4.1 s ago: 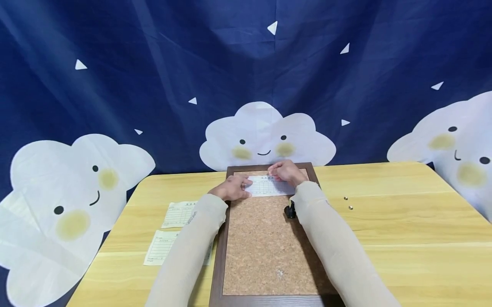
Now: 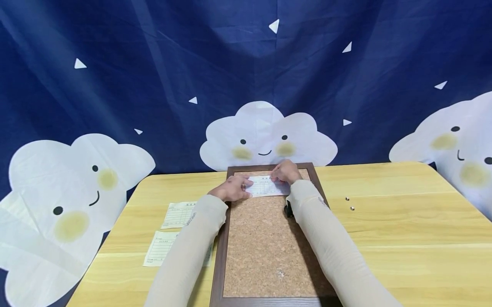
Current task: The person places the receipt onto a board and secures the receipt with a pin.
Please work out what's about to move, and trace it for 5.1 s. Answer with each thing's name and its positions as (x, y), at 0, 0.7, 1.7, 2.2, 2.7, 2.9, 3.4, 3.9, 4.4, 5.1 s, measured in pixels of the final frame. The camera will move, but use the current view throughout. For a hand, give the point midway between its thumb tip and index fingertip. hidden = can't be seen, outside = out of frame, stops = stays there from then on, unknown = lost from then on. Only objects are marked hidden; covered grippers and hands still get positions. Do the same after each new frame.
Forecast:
left hand: (251, 190) (251, 190) (250, 189) (251, 189) (251, 190) (251, 190) (251, 189) (249, 187) (247, 186) (241, 188)

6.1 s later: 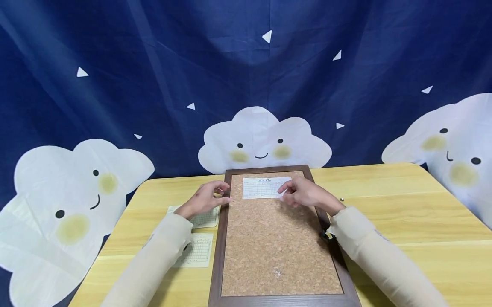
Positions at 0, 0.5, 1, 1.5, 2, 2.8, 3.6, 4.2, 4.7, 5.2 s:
left hand: (228, 195) (220, 196) (213, 199) (208, 201) (202, 204) (191, 205) (182, 207) (173, 208) (171, 210) (170, 212)
right hand: (280, 197) (287, 204) (296, 211) (304, 216) (316, 222) (325, 226) stops

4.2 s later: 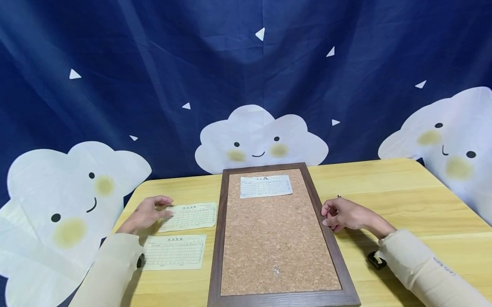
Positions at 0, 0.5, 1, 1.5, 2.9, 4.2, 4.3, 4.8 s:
pale yellow paper receipt: (189, 217) (189, 217) (189, 216) (189, 216) (189, 215) (188, 210) (188, 209) (185, 205)
left hand: (171, 209) (169, 211) (168, 213) (169, 213) (169, 212) (165, 208) (165, 207) (161, 205)

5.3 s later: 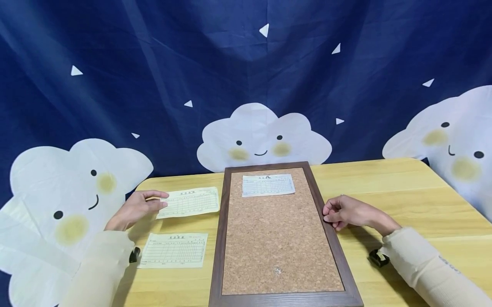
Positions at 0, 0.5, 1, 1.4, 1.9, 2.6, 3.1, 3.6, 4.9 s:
pale yellow paper receipt: (189, 202) (194, 201) (198, 201) (201, 202) (205, 202) (209, 202) (213, 201) (216, 201) (227, 201)
left hand: (165, 201) (170, 199) (172, 200) (176, 200) (180, 200) (184, 200) (189, 199) (191, 199) (202, 200)
right hand: (324, 220) (319, 214) (311, 212) (307, 210) (306, 210) (298, 208) (292, 206) (289, 205) (279, 205)

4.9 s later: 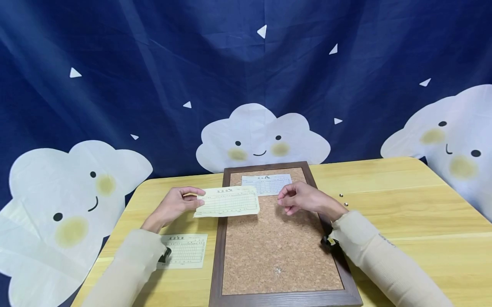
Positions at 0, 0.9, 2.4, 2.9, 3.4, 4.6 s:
pale yellow paper receipt: (227, 201) (235, 202) (251, 198) (256, 197) (261, 198) (269, 200)
left hand: (202, 200) (210, 201) (225, 196) (230, 197) (234, 197) (242, 200)
right hand: (278, 205) (271, 200) (278, 197) (283, 196) (286, 195) (294, 199)

